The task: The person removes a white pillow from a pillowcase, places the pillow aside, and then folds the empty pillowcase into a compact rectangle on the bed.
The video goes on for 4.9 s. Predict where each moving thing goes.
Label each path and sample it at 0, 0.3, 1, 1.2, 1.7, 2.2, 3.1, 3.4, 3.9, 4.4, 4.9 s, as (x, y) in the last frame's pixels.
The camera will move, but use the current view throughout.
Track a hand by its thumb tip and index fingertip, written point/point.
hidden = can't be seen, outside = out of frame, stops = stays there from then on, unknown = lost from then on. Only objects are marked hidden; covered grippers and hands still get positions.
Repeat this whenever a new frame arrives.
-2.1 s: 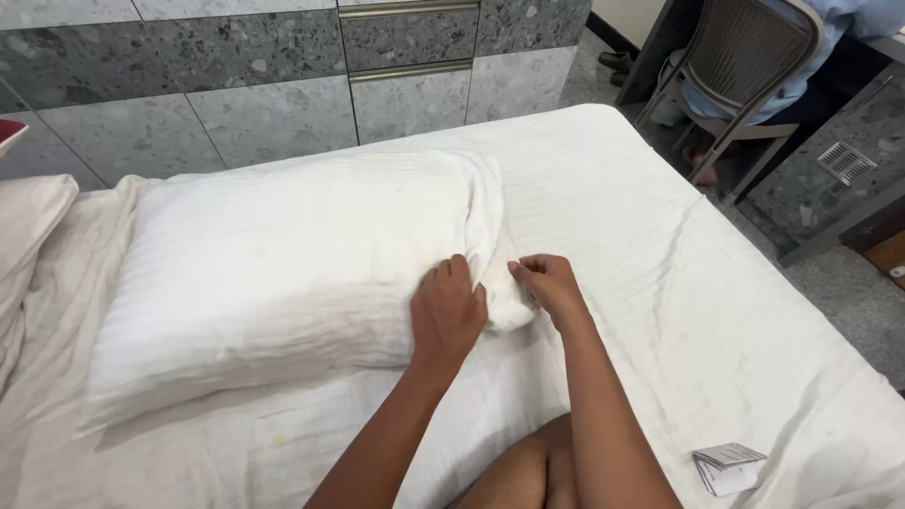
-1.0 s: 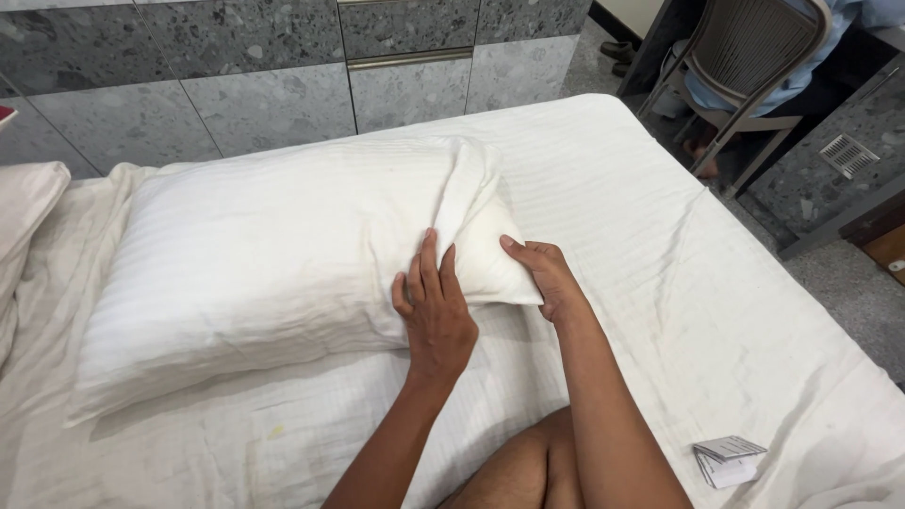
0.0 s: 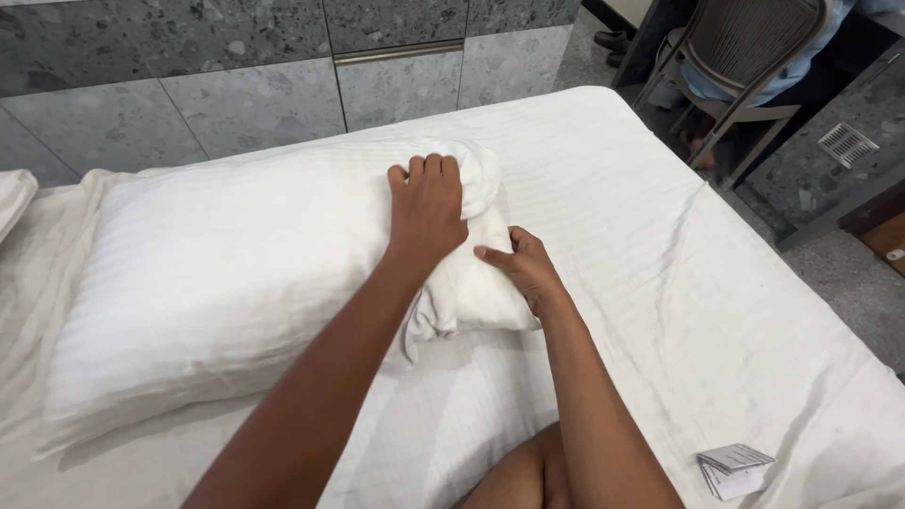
white striped pillowcase: (254, 276) (250, 283) (255, 277) (250, 273) (243, 270) (239, 274) (231, 273) stops
yellowed white pillow: (489, 276) (497, 296) (500, 307) (501, 304) (491, 285) (493, 281) (485, 266) (481, 257) (466, 248) stops
left hand: (450, 216)/(449, 180) (490, 195)/(483, 137) (485, 164)/(475, 149) (470, 144)/(463, 129) (426, 154)/(444, 148) (460, 161)/(435, 150) (406, 165)/(407, 147) (406, 168)/(403, 143) (403, 182)/(398, 144) (410, 209)/(396, 154) (422, 249)/(391, 183)
right hand: (474, 250)/(486, 238) (477, 274)/(481, 245) (479, 220)/(485, 212) (475, 227)/(479, 219) (471, 224)/(469, 226) (468, 215)/(489, 203) (455, 221)/(491, 219) (450, 237)/(476, 232) (450, 233)/(468, 233) (451, 231)/(471, 236) (467, 248)/(498, 274)

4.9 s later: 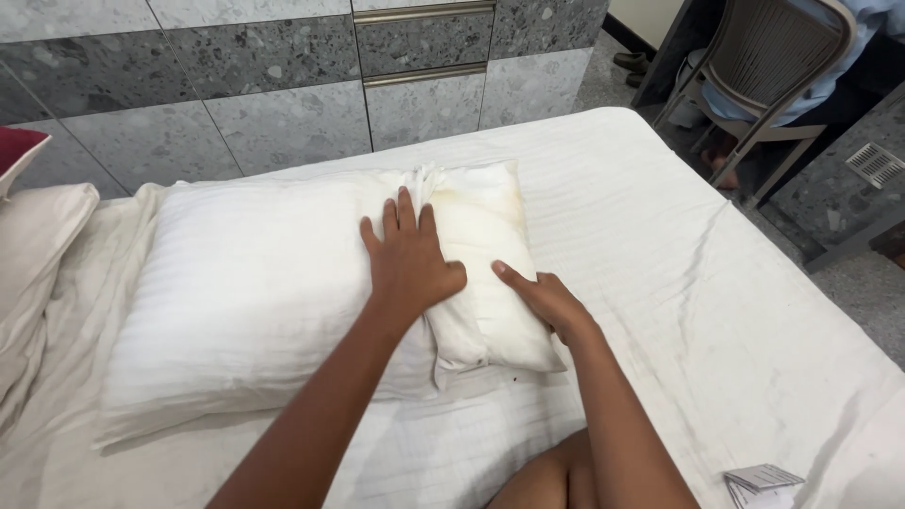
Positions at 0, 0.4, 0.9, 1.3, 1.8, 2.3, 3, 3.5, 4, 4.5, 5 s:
white striped pillowcase: (269, 290) (271, 290) (266, 288) (268, 292) (254, 290) (258, 289) (251, 284) (252, 288) (239, 295) stops
yellowed white pillow: (488, 269) (485, 262) (480, 251) (481, 250) (475, 253) (464, 257) (460, 260) (465, 262) (470, 268) stops
left hand: (449, 270)/(421, 206) (426, 278)/(423, 219) (415, 324)/(429, 253) (466, 343)/(420, 277) (372, 333)/(399, 275) (410, 270)/(394, 259) (410, 192)/(424, 184) (433, 177)/(415, 171) (413, 170)/(403, 178) (367, 172)/(351, 155) (373, 177)/(364, 173)
right hand: (493, 269)/(522, 295) (503, 269)/(517, 291) (503, 274)/(501, 282) (510, 264)/(502, 269) (509, 265)/(508, 276) (462, 273)/(484, 225) (472, 246)/(479, 253) (474, 244)/(483, 247) (475, 237)/(502, 236) (481, 237)/(490, 232) (486, 239)/(498, 250)

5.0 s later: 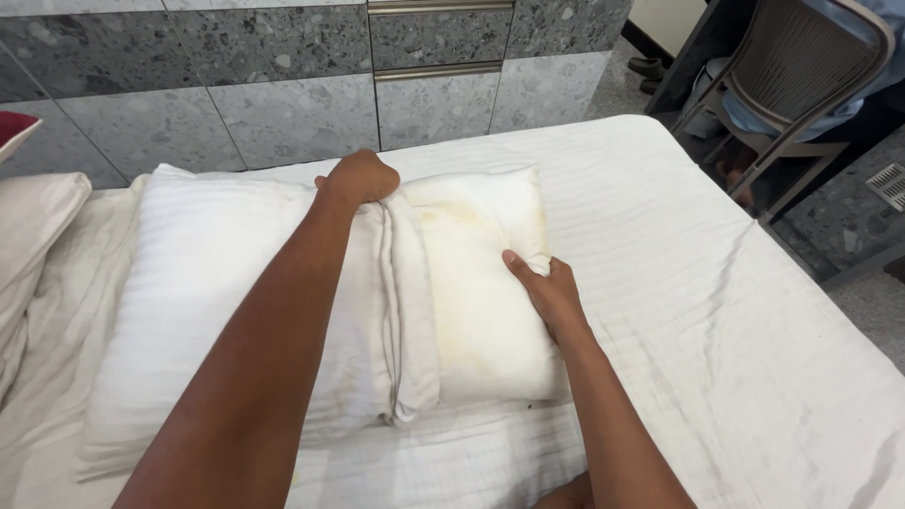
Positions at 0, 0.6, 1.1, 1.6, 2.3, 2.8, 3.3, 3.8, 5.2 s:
white striped pillowcase: (240, 297) (240, 295) (239, 299) (237, 304) (241, 312) (242, 318) (239, 318) (245, 312) (239, 304)
yellowed white pillow: (488, 286) (484, 284) (472, 284) (484, 272) (470, 283) (470, 280) (469, 279) (473, 276) (464, 277)
left hand: (384, 184)/(374, 179) (370, 185)/(372, 184) (372, 195)/(373, 180) (372, 213)/(375, 182) (368, 273)/(357, 202) (393, 313)/(344, 241) (408, 345)/(351, 277) (403, 369)/(352, 293) (335, 376)/(310, 298)
right hand: (502, 256)/(513, 267) (506, 254)/(515, 265) (500, 253)/(519, 230) (420, 297)/(428, 251) (419, 290)/(432, 246) (424, 298)/(429, 255) (429, 372)/(403, 287) (439, 347)/(416, 281) (415, 349)/(381, 302)

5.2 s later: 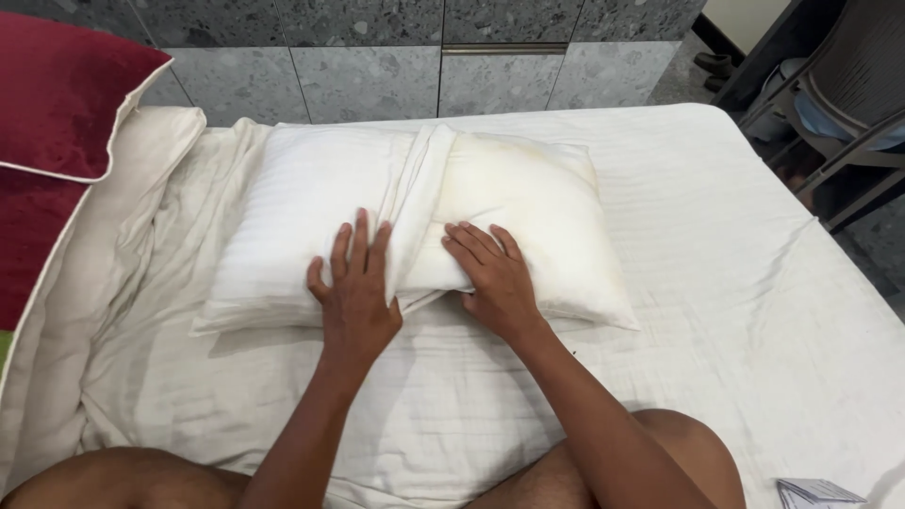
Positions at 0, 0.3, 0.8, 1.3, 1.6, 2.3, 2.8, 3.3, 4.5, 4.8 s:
white striped pillowcase: (325, 223) (330, 213) (325, 207) (319, 209) (313, 216) (305, 216) (304, 207) (295, 208) (300, 220) (302, 226)
yellowed white pillow: (520, 226) (519, 225) (511, 222) (512, 221) (519, 217) (513, 224) (509, 240) (505, 244) (504, 235) (501, 227)
left hand: (395, 300)/(385, 226) (382, 287)/(259, 246) (386, 287)/(277, 252) (403, 284)/(340, 211) (403, 210)/(389, 155) (453, 143)/(423, 133) (454, 150)/(429, 152) (399, 131)/(384, 125) (390, 162)/(395, 143) (396, 186)/(389, 150)
right hand: (467, 287)/(444, 239) (465, 287)/(447, 232) (406, 293)/(393, 245) (417, 286)/(408, 243) (432, 241)/(454, 196) (453, 232)/(464, 250) (493, 206)/(497, 201) (504, 207)/(502, 208) (484, 213)/(490, 191) (408, 259)/(414, 212)

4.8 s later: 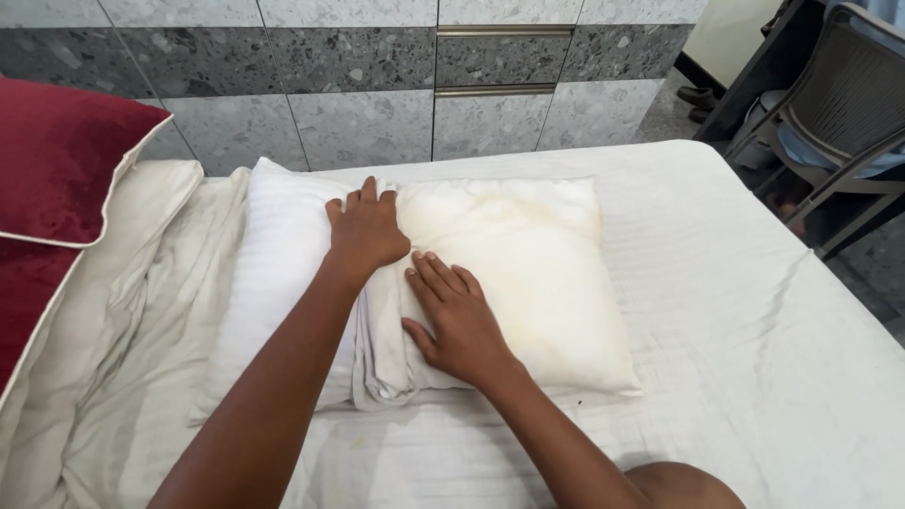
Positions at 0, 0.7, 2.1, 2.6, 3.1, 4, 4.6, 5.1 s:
white striped pillowcase: (297, 283) (293, 291) (311, 272) (311, 267) (321, 253) (338, 252) (371, 264) (372, 257)
yellowed white pillow: (502, 283) (495, 289) (494, 276) (490, 273) (490, 269) (510, 268) (542, 273) (539, 273)
left hand: (393, 238)/(385, 201) (356, 297)/(382, 246) (358, 346)/(272, 300) (356, 346)/(242, 322) (328, 346)/(281, 298) (347, 333)/(320, 314) (389, 361)/(326, 331) (356, 343)/(352, 318)
right hand: (407, 319)/(412, 270) (404, 315)/(410, 268) (453, 324)/(415, 282) (399, 365)/(364, 308) (413, 335)/(378, 306) (415, 329)/(390, 297) (442, 343)/(412, 326) (446, 348)/(410, 329)

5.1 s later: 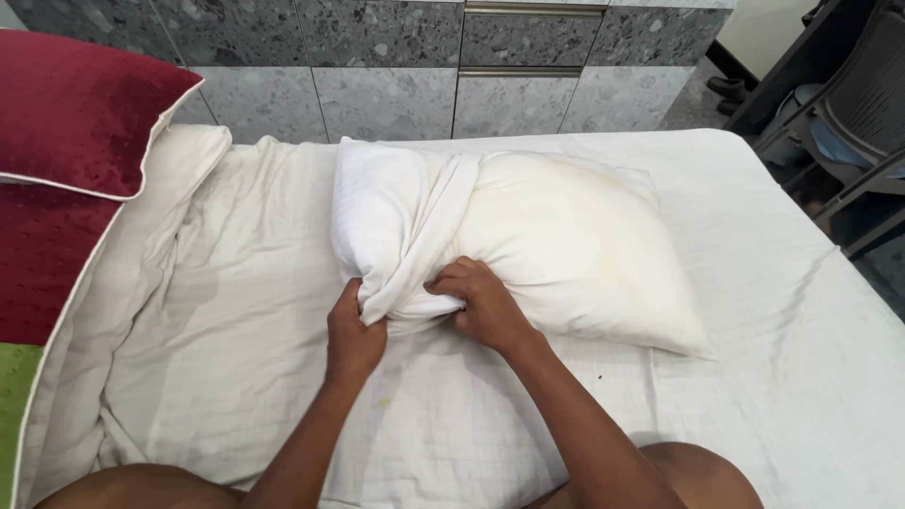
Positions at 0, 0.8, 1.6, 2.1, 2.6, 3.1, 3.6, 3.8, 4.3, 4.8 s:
white striped pillowcase: (396, 223) (390, 219) (380, 216) (380, 212) (388, 215) (375, 209) (386, 220) (382, 217) (384, 208) (371, 199)
yellowed white pillow: (559, 247) (544, 250) (534, 252) (535, 252) (539, 252) (526, 256) (528, 268) (526, 268) (522, 271) (518, 268)
left hand: (376, 305)/(373, 281) (375, 312)/(367, 275) (333, 302)/(335, 274) (341, 296)/(338, 255) (359, 295)/(360, 266) (349, 271)/(316, 232) (348, 289)/(353, 265) (344, 275)/(345, 263) (345, 247)/(330, 183) (340, 231)/(343, 220)
right hand: (463, 314)/(429, 294) (417, 322)/(407, 278) (424, 329)/(413, 325) (403, 343)/(411, 312) (415, 323)/(410, 285) (407, 349)/(405, 299) (424, 295)/(448, 269) (435, 285)/(450, 295) stops

